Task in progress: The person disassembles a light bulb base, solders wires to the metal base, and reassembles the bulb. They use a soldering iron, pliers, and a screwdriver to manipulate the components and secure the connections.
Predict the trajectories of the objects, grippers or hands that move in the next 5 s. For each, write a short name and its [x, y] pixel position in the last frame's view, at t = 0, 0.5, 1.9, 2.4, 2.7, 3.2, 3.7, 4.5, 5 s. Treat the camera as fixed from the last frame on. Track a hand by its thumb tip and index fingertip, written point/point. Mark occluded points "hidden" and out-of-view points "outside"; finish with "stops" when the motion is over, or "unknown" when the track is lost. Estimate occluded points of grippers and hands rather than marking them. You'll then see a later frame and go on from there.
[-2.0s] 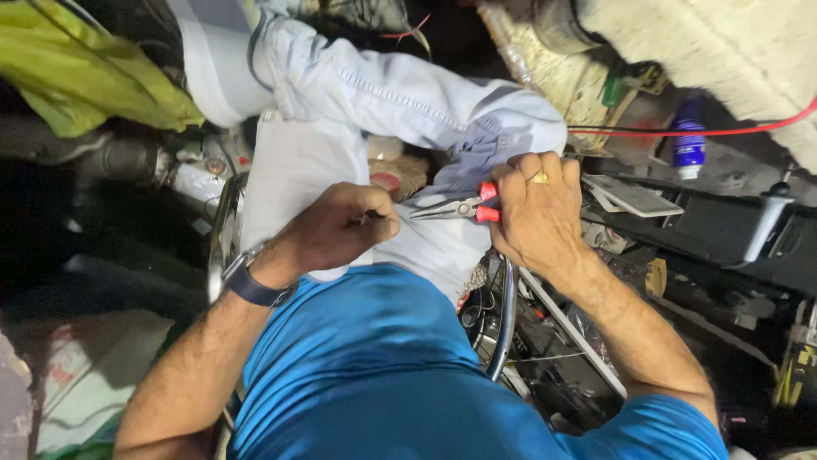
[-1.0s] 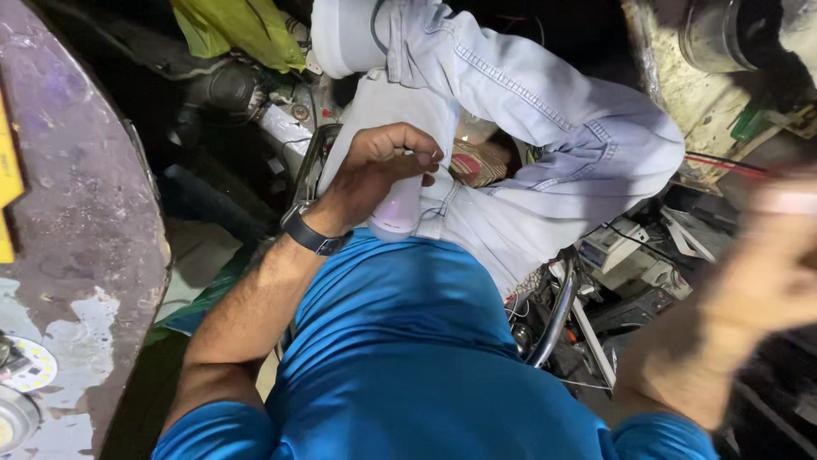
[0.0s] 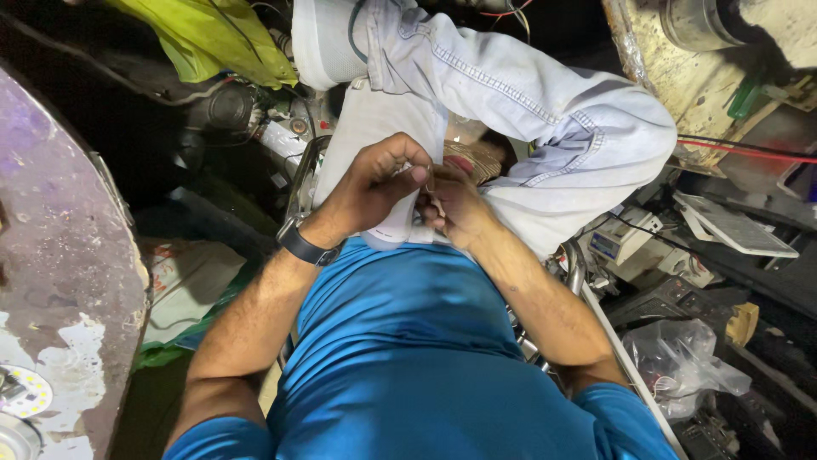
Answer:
white plastic bulb body with wires: [393, 222] hidden hidden [383, 218] [387, 224] hidden hidden [414, 199] hidden
metal bulb base cap: outside outside outside outside outside [587, 174] [550, 185] [530, 172] [518, 190]
left hand: [426, 174]/[425, 171] [434, 171]/[431, 164] [430, 181]/[430, 172] [404, 177]/[410, 175] [404, 180]/[405, 176] [479, 216]/[479, 194] [528, 209]/[540, 193] [510, 202]/[524, 179] [503, 194]/[501, 187]
right hand: [410, 161]/[406, 161] [440, 165]/[448, 163] [733, 143]/[778, 133] outside outside [548, 184]/[589, 157] [526, 202]/[557, 167] [524, 193]/[544, 166] [500, 212]/[523, 175]

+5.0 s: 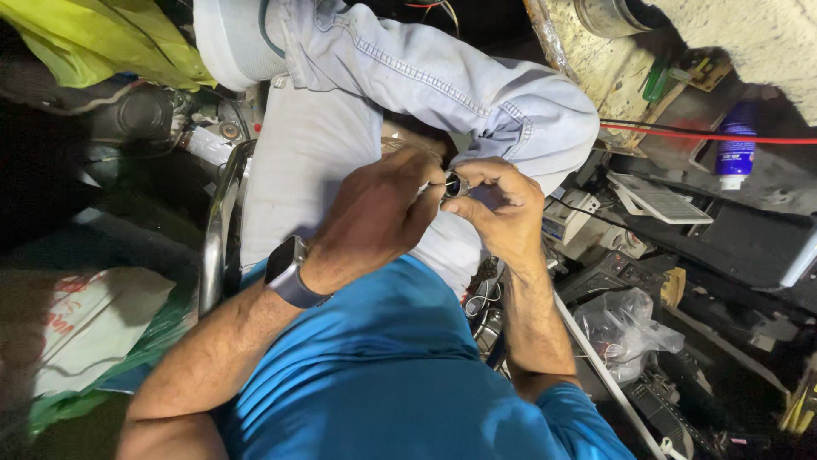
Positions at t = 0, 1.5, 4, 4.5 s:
white plastic bulb body with wires: hidden [343, 203] [331, 189] [326, 191]
metal bulb base cap: [454, 185] [368, 162] [345, 134] [343, 136]
soldering iron with pale blue handle: [804, 256] hidden [684, 268] [460, 222]
left hand: [438, 191]/[434, 184] [360, 166]/[364, 161] [345, 133]/[361, 136] [340, 140]/[360, 129]
right hand: [440, 209]/[459, 169] [360, 182]/[386, 145] [700, 285]/[723, 258] [485, 245]/[498, 222]

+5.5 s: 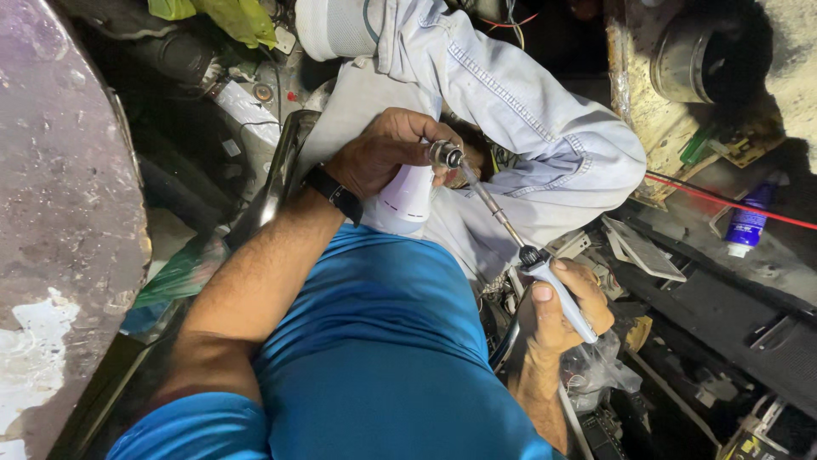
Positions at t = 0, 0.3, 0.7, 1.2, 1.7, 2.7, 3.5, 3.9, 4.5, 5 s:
metal bulb base cap: [446, 155] [445, 155] [445, 155] [449, 161] [450, 164] [449, 171] [449, 176] [446, 181] stops
soldering iron with pale blue handle: [536, 263] [537, 266] [537, 265] [544, 263] [544, 264] [549, 268] [549, 270] [549, 273] stops
left hand: [437, 154]/[471, 151] [438, 154]/[471, 148] [439, 155]/[469, 152] [444, 160]/[467, 155] [446, 170]/[473, 164] [446, 178]/[458, 175] [449, 177]/[448, 178] [448, 183]/[450, 172] [455, 183]/[454, 178] [452, 185]/[451, 180]
right hand: [541, 287]/[560, 264] [544, 289]/[559, 263] [542, 286]/[559, 266] [554, 287]/[566, 265] [555, 288]/[567, 265] [562, 291]/[573, 268] [563, 291]/[570, 270] [569, 297]/[574, 275] stops

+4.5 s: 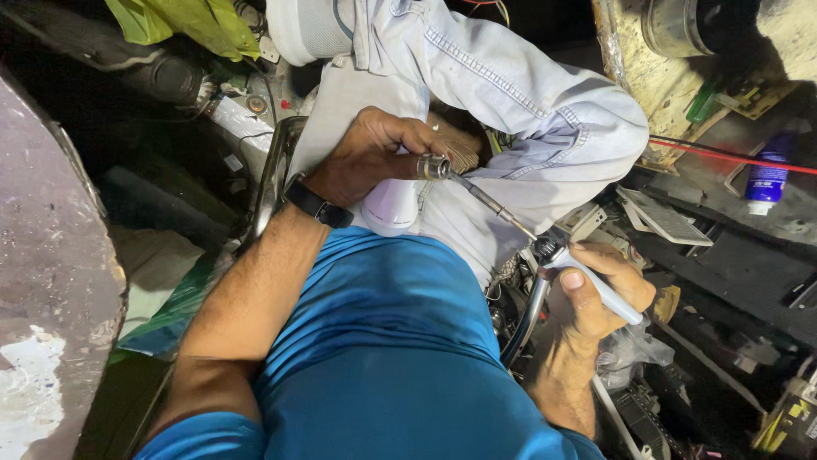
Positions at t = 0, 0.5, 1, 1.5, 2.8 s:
white plastic bulb body with wires: [392, 203] [391, 208] [395, 208] [383, 205] [464, 191]
metal bulb base cap: [434, 167] [434, 171] [432, 172] [386, 157] [497, 197]
soldering iron with pale blue handle: [553, 253] [557, 255] [621, 280] outside hidden
left hand: [442, 169]/[440, 163] [439, 171]/[438, 166] [427, 173]/[424, 172] [402, 155]/[399, 155] [492, 203]/[489, 194]
right hand: [575, 274]/[579, 251] [577, 277]/[583, 253] [660, 307]/[658, 281] outside [472, 213]/[494, 170]

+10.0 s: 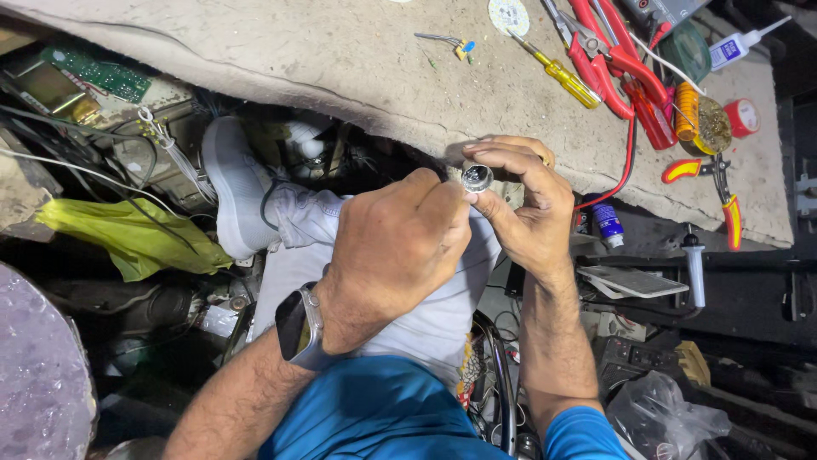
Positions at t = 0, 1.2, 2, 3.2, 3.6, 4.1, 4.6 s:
metal bulb base cap: [476, 178] [492, 211] [450, 252] [375, 316] [366, 311] [354, 317] [346, 314]
small yellow-handled screwdriver: hidden [416, 217] hidden hidden hidden [338, 324] [331, 320]
left hand: [463, 213]/[452, 206] [408, 209]/[407, 198] [420, 279]/[427, 250] [376, 330]/[374, 297] [360, 322]/[371, 314] [351, 330]/[363, 315] [346, 329]/[356, 309]
right hand: [459, 196]/[476, 160] [474, 226]/[499, 190] [447, 278]/[454, 239] [378, 337]/[381, 313] [374, 333]/[379, 289] unknown

